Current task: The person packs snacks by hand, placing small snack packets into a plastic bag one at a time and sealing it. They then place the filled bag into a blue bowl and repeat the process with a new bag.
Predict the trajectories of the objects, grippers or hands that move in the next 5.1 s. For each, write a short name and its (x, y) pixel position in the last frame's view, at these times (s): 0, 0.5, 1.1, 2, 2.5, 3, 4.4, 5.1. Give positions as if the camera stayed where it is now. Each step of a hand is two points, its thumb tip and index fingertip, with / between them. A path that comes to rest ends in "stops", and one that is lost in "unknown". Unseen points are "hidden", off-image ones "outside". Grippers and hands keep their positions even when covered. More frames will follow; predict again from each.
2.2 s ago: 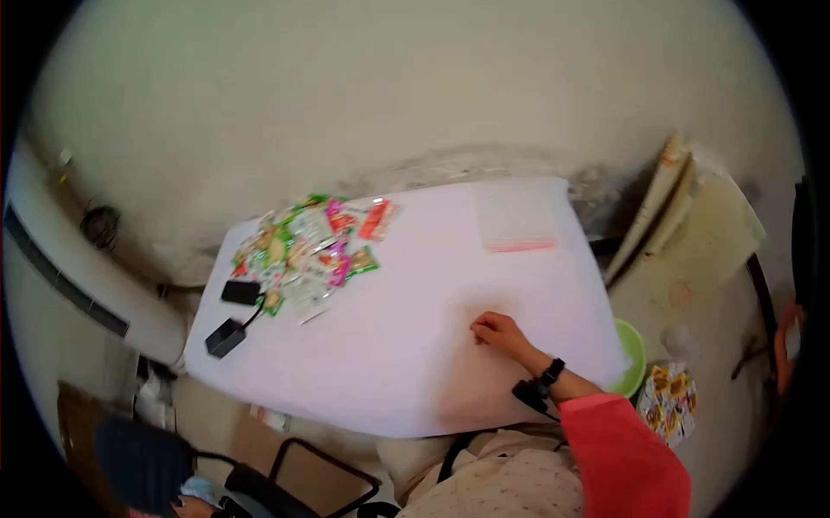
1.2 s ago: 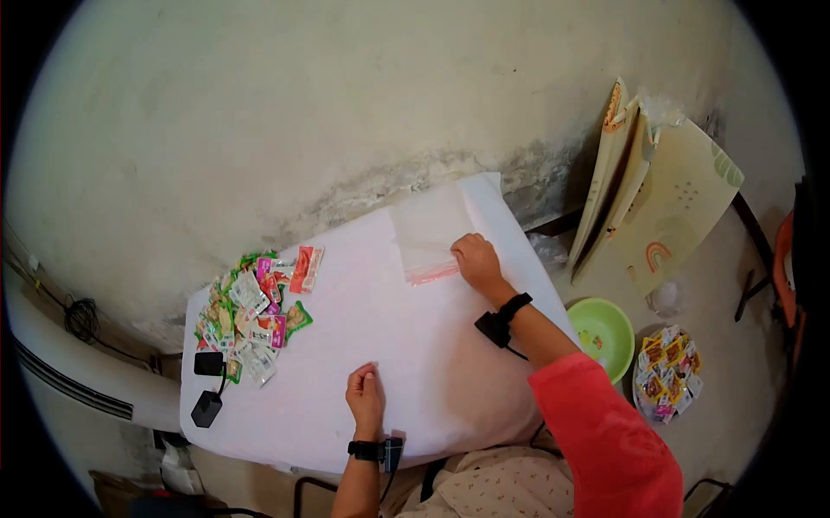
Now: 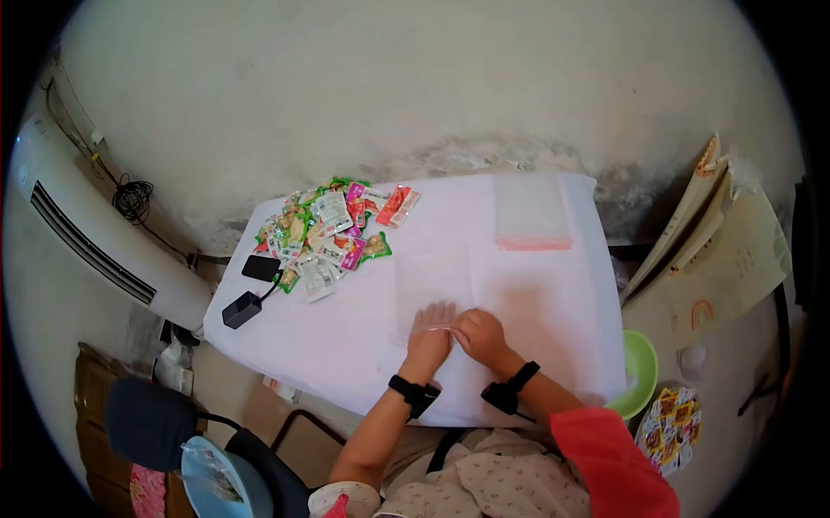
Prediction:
clear zip bag: (432, 291) (458, 256) (471, 250) (483, 251) stops
green-edged snack packet: (372, 247) (372, 247) (372, 247) (372, 247) (399, 259) (421, 287) stops
purple and white snack packet: (342, 251) (342, 251) (342, 251) (330, 268) (360, 299) stops
green-edged snack packet: hidden hidden hidden hidden hidden hidden (335, 292) (383, 297)
left hand: (451, 328)/(450, 304) (475, 294)/(463, 253) (437, 303)/(437, 283) (338, 291)/(336, 276) (393, 269)/(394, 251) (337, 261)/(314, 251) (321, 293)/(330, 286) (353, 252)/(344, 233)
right hand: (455, 326)/(457, 323) (484, 287)/(483, 281) (510, 270)/(510, 266) stops

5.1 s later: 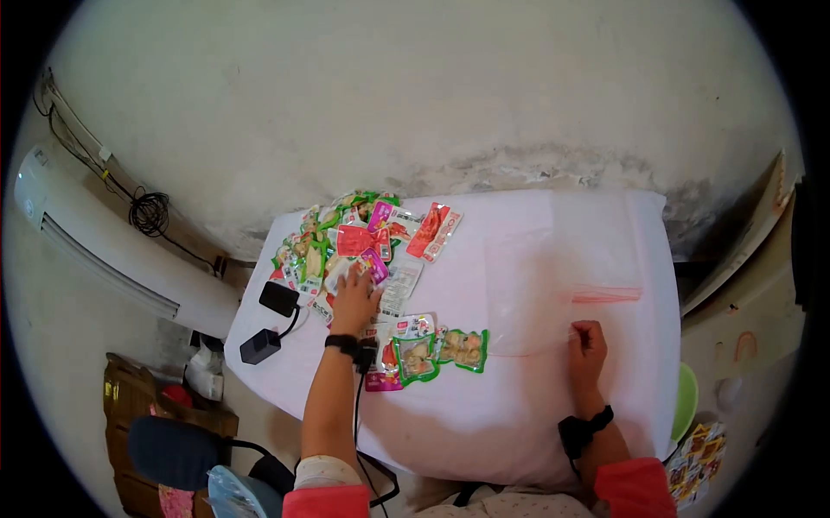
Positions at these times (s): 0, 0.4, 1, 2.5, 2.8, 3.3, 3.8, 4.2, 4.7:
red snack packet: (359, 241) (354, 240) (364, 293) (353, 295) stops
purple and white snack packet: (394, 218) (394, 218) (394, 218) (396, 220) (390, 261) (388, 263) stops
green-edged snack packet: hidden hidden hidden hidden (384, 214) (385, 211) (404, 243) (438, 297) (438, 297)
left hand: (380, 291)/(368, 268) (371, 262)/(365, 237) (365, 288)/(359, 281) (401, 226)/(403, 221) (387, 262)/(394, 261) (387, 225)/(374, 208) (390, 253)/(388, 248) (331, 233)/(326, 224) (326, 240)/(318, 229)
right hand: (574, 329)/(574, 326) (574, 330)/(574, 326) (572, 329)/(573, 326) (592, 325)/(593, 323) (593, 325)/(595, 323) (590, 327)/(592, 325) stops

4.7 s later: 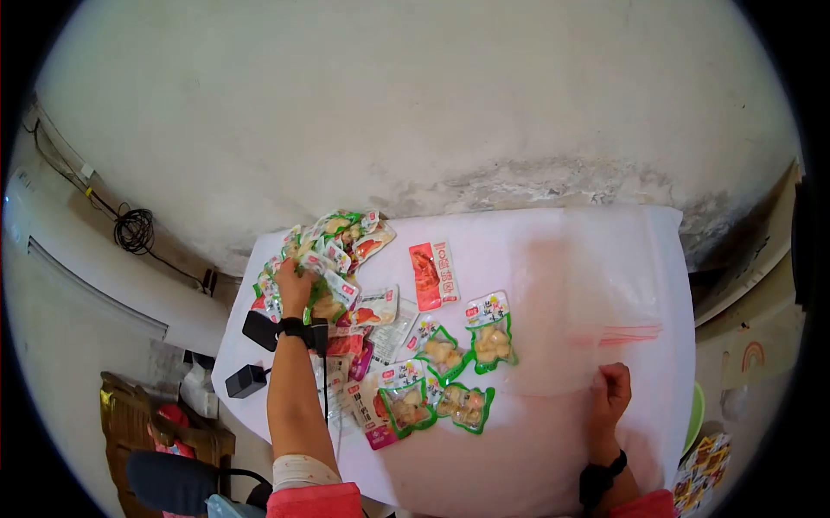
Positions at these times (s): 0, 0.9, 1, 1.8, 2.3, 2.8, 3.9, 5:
purple and white snack packet: (372, 414) (378, 413) (382, 415) (366, 381) stops
green-edged snack packet: (293, 263) (479, 349) stops
green-edged snack packet: hidden hidden hidden hidden (309, 256) (301, 287) (455, 367) (455, 367)
green-edged snack packet: hidden hidden hidden hidden hidden hidden (345, 233) (418, 378)
left hand: (307, 270)/(298, 257) (380, 425)/(353, 402) (398, 433)/(374, 407) (345, 326)/(338, 317) (324, 257)/(318, 264) (275, 283)/(290, 276) (367, 253)/(363, 237) (311, 268)/(316, 253)

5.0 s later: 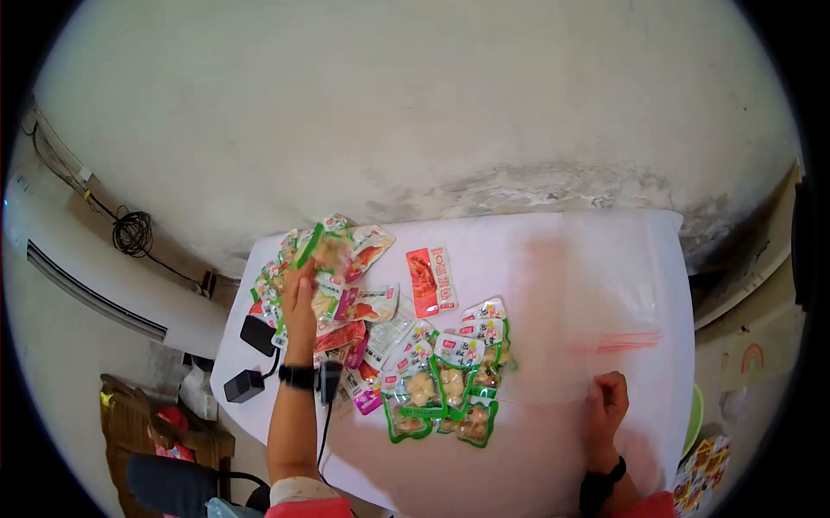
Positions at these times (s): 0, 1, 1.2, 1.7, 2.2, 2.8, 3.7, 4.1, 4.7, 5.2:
green-edged snack packet: (324, 251) (378, 317) stops
green-edged snack packet: hidden (336, 230) (335, 231) (333, 241) (320, 225) (429, 337) stops
green-edged snack packet: hidden (281, 279) (281, 279) (281, 279) (281, 279) (276, 280) (288, 305) (391, 367) stops
green-edged snack packet: hidden hidden hidden hidden hidden hidden hidden hidden (314, 278) (325, 295)
left hand: (307, 276)/(312, 260) (360, 235)/(352, 235) (355, 233)/(347, 234) (347, 240)/(340, 236) (331, 231)/(322, 222) (279, 281)/(263, 267) (282, 311)/(282, 300) (348, 288)/(346, 269) (326, 286)/(320, 262) (315, 285)/(315, 282)

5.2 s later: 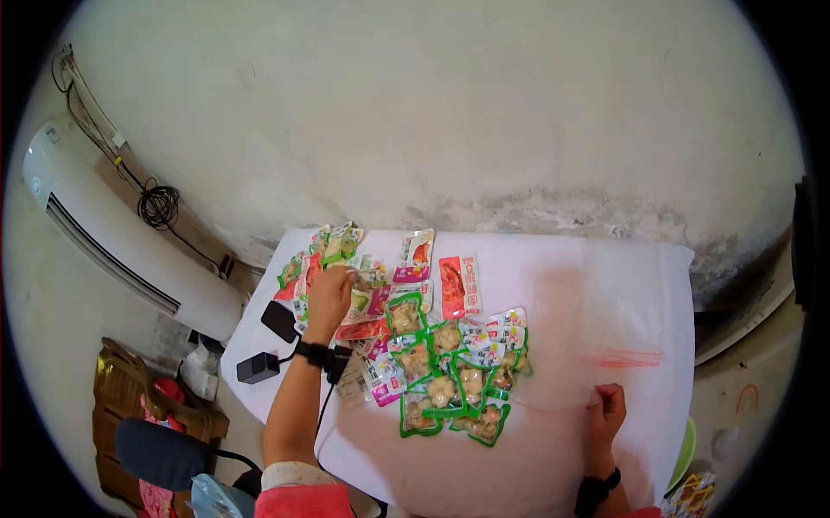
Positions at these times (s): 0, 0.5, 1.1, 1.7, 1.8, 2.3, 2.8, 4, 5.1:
green-edged snack packet: (362, 287) (457, 401) stops
green-edged snack packet: hidden (354, 252) (353, 254) (379, 348) (379, 348) (379, 348) (379, 348) hidden hidden
light green snack packet: (306, 308) (306, 308) (306, 308) (306, 308) (306, 308) (307, 312) (295, 303) (357, 292) hidden
left hand: (353, 276)/(353, 274) (372, 250)/(369, 243) (369, 242)/(356, 236) (330, 358)/(343, 349) (321, 357)/(331, 349) (299, 317)/(292, 311) (282, 306)/(282, 305) (363, 314)/(349, 297) (266, 313)/(273, 306)
right hand: (593, 394)/(596, 391) (593, 394)/(597, 395) (595, 395)/(598, 396) (593, 392)/(594, 392) (593, 391)/(594, 391) (588, 411)/(594, 385) (515, 382)/(508, 367) (304, 301)/(305, 292) (291, 266)/(292, 257)

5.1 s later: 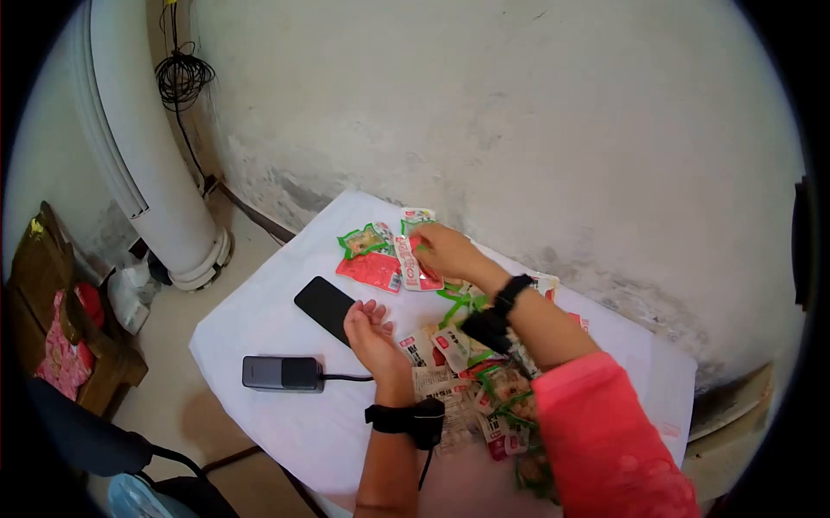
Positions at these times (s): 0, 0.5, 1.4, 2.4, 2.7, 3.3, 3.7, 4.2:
green-edged snack packet: (416, 221) (416, 221) (416, 221) (412, 232) (428, 212) (580, 392) (588, 395) (588, 395)
left hand: (356, 307)/(362, 296) (355, 314)/(347, 305) (364, 311)/(354, 303) (360, 310)/(353, 302) (361, 310)/(352, 302) (371, 303)/(366, 294) (489, 336)/(485, 301) (575, 481)/(601, 463)
right hand: (417, 252)/(415, 240) (390, 226)/(384, 222) (404, 260)/(396, 246) (418, 244)/(413, 231) (442, 217)/(439, 209) (596, 397)/(599, 375) (615, 499)/(635, 475) (641, 478)/(661, 459)

